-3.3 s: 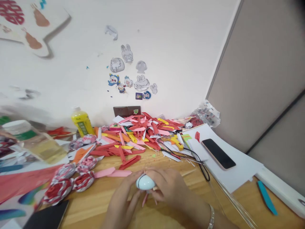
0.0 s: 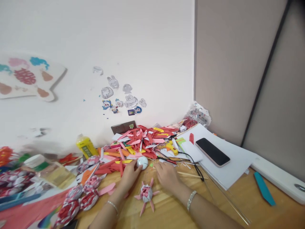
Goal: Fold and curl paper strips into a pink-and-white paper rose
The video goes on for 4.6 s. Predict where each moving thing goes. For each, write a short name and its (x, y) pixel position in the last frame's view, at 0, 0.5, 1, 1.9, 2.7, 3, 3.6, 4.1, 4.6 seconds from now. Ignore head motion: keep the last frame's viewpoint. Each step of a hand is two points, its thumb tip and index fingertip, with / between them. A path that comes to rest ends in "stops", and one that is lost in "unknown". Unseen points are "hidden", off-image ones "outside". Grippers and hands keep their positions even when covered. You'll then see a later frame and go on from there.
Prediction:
pink-and-white paper rose with pink strip ends: (146, 193) (147, 193) (138, 191) (136, 191) (138, 192) stops
wooden stick: (180, 173) (177, 178) (173, 185) (171, 185) (176, 186) (171, 182) stops
right hand: (158, 171)/(154, 168) (150, 182)/(149, 184) (150, 183)/(148, 187) (145, 189)/(150, 195) (150, 191)/(153, 195) (146, 187)/(150, 189) (146, 188)/(149, 192) (149, 190)/(150, 193) (147, 187)/(150, 191)

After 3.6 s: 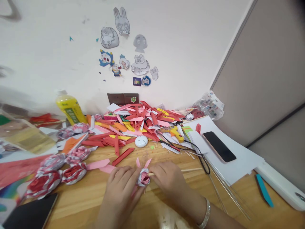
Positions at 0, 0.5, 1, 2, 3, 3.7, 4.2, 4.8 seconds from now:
pink-and-white paper rose with pink strip ends: (144, 177) (144, 178) (144, 177) (144, 177) (144, 178) (144, 177) (145, 178) (139, 172)
left hand: (144, 178)/(145, 172) (143, 179)/(144, 172) (143, 178)/(144, 173) (142, 180)/(144, 173) (143, 180)/(144, 173) (142, 179)/(144, 174) (142, 180)/(145, 174) (141, 177)/(139, 163)
right hand: (150, 174)/(149, 176) (150, 174)/(149, 176) (151, 172)/(151, 176) (151, 173)/(149, 175) (150, 174)/(148, 175) (150, 172)/(151, 176) (149, 173)/(149, 175) (152, 168)/(147, 167)

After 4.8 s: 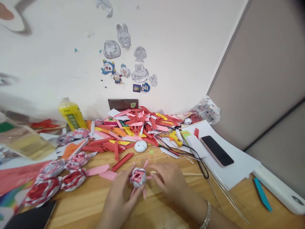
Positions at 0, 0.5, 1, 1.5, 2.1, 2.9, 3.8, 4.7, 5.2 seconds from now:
pink-and-white paper rose with pink strip ends: (139, 177) (143, 179) (146, 187) (142, 184) (138, 180) stops
wooden stick: (178, 174) (179, 174) (177, 177) (179, 176) (176, 178) (171, 181) (174, 175) (174, 179) (174, 176)
left hand: (141, 182)/(139, 168) (144, 186)/(142, 170) (140, 186)/(143, 176) (144, 188)/(140, 178) (143, 185)/(139, 172) (142, 185)/(139, 173) (145, 187)/(144, 173) stops
right hand: (152, 173)/(147, 172) (151, 170)/(152, 177) (150, 179)/(145, 177) (149, 175)/(146, 169) (148, 180)/(143, 178) (145, 188)/(140, 191) (145, 186)/(147, 191) (149, 187)/(148, 191) (146, 188)/(144, 191)

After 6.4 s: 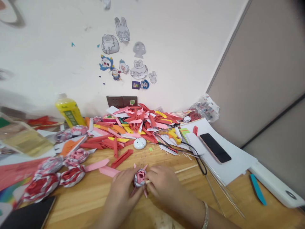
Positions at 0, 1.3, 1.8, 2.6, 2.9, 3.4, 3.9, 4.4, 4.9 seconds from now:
right hand: (147, 182)/(146, 184) (146, 183)/(147, 189) (147, 184)/(147, 192) (147, 185)/(148, 193) (147, 184)/(148, 190) (145, 186)/(147, 185) (146, 184)/(148, 184) (148, 186)/(149, 189) (146, 186)/(146, 190)

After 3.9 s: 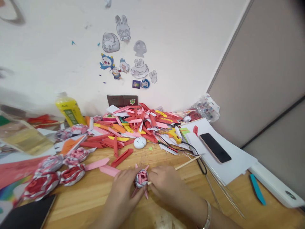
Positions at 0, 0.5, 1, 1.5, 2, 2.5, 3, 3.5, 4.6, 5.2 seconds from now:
pink-and-white paper rose with pink strip ends: (142, 179) (141, 179) (141, 179) (142, 180) (141, 179) (140, 178) (142, 180) (145, 187) (142, 184) (141, 185)
wooden stick: (175, 169) (175, 169) (175, 171) (174, 174) (175, 173) (177, 176) (151, 166) (178, 175) (177, 172) (181, 177)
right hand: (146, 183)/(148, 183) (148, 185)/(148, 188) (146, 185)/(146, 189) (146, 185)/(148, 193) (146, 184)/(148, 189) (152, 170)/(146, 169) (153, 168)/(148, 172) (150, 170)/(146, 172) (147, 176)/(145, 181) (145, 177)/(147, 183)

